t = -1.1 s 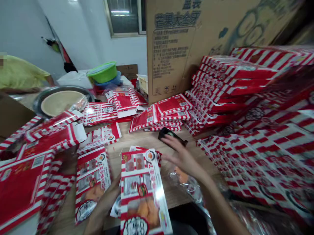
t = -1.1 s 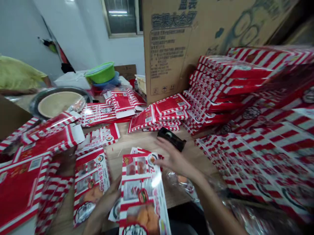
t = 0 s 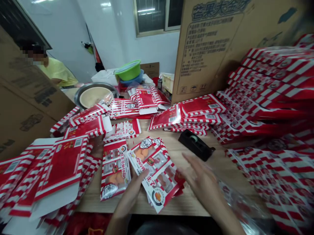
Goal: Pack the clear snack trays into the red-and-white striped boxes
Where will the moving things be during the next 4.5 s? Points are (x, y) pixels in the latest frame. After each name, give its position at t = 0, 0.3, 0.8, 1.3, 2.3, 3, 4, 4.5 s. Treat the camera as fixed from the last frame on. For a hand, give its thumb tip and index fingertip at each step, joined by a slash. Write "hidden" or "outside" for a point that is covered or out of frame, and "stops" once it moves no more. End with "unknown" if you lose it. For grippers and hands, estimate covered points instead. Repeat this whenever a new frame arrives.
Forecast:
red-and-white striped window box: (158, 172) (157, 167) (152, 149) stops
red-and-white striped window box: (116, 169) (115, 170) (113, 157) (136, 181) (163, 187) (160, 188) (161, 193) (166, 193)
right hand: (177, 171)/(178, 159) (169, 167)/(174, 155) (173, 194)/(174, 174) (180, 177)/(181, 155) (174, 198)/(175, 200) (182, 199)/(173, 191) (181, 209)/(172, 198) (209, 145)/(206, 147)

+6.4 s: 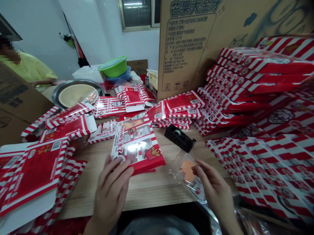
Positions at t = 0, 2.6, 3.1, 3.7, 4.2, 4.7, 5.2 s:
red-and-white striped window box: (136, 145) (129, 149) (178, 199) (184, 205) (185, 197) (186, 202) (191, 208)
clear plastic snack tray: (199, 186) (231, 178) (253, 152) (251, 140) (247, 133) (218, 149) (214, 156)
left hand: (123, 180)/(131, 170) (108, 143)/(105, 143) (155, 206)/(154, 191) (179, 181)/(192, 173) (196, 175)/(200, 169) (171, 167)/(165, 164) (183, 177)/(173, 184)
right hand: (198, 168)/(195, 161) (224, 193)/(233, 187) (265, 162)/(247, 156) (260, 150)/(251, 146) (265, 144)/(252, 139) (238, 149)/(227, 146) (231, 147)/(229, 129)

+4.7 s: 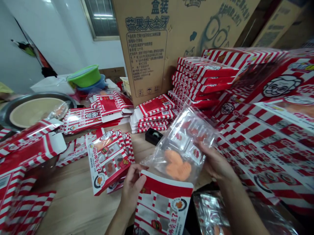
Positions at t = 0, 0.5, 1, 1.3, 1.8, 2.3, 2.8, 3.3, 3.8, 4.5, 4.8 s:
red-and-white striped window box: (162, 208) (166, 212) (168, 212) (166, 209) (164, 213) (171, 170) (165, 169) (163, 166) (165, 168) (163, 171) (163, 172)
clear plastic snack tray: (183, 147) (180, 154) (175, 168) (166, 206) (164, 210) (165, 187) (165, 164) (164, 167) hidden hidden hidden
left hand: (146, 174)/(142, 172) (158, 182)/(150, 191) (150, 181)/(148, 185) (152, 175)/(150, 168) (154, 169)/(153, 178) (170, 191)/(164, 168) (145, 177)/(141, 167) (145, 169)/(143, 150) (148, 169)/(153, 179) (153, 178)/(156, 167) (148, 175)/(164, 168)
right hand: (197, 143)/(192, 142) (193, 143)/(191, 127) (191, 148)/(187, 146) (180, 185)/(178, 187) (186, 191)/(191, 199) (192, 195)/(177, 190) (181, 168)/(200, 154) (182, 160)/(179, 147) (178, 167)/(178, 154) (176, 173)/(176, 171) (172, 174)/(171, 169)

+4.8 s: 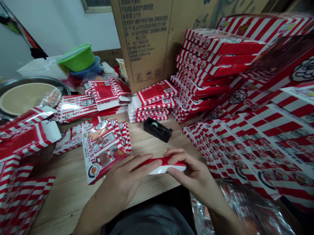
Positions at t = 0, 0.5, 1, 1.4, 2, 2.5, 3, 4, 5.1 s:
red-and-white striped window box: (158, 166) (156, 164) (158, 167) (156, 168) (162, 173) (161, 165) (160, 165) (142, 158) (152, 180)
left hand: (142, 169)/(160, 162) (142, 168)/(151, 164) (143, 172)/(148, 167) (143, 171)/(150, 167) (146, 178)/(152, 175) (145, 170)/(152, 167) (151, 175)/(156, 170) (111, 177)/(114, 165) (145, 193)/(147, 177)
right hand: (169, 168)/(168, 164) (170, 167)/(166, 164) (173, 179)/(164, 167) (177, 179)/(172, 169) (165, 125)/(167, 130) (170, 134)/(169, 135) (195, 160)/(211, 142) (174, 154)/(175, 145) (163, 187)/(157, 192)

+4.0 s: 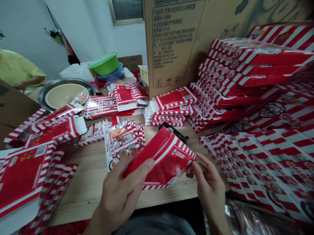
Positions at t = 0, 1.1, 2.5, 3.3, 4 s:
red-and-white striped window box: (162, 160) (175, 182) (188, 207) (184, 192) (160, 207)
left hand: (135, 172)/(146, 160) (169, 192)/(171, 178) (166, 183)/(169, 177) (173, 198)/(178, 200) (157, 178)/(165, 181)
right hand: (194, 161)/(194, 152) (186, 191)/(181, 194) (207, 216)/(200, 222) (182, 134)/(182, 137) (195, 145)/(196, 151)

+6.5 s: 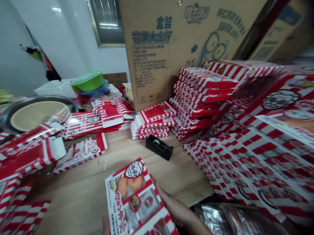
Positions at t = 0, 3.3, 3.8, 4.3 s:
red-and-white striped window box: (140, 204) hidden (120, 136) (121, 131)
clear plastic snack tray: (141, 204) hidden (121, 135) (121, 129)

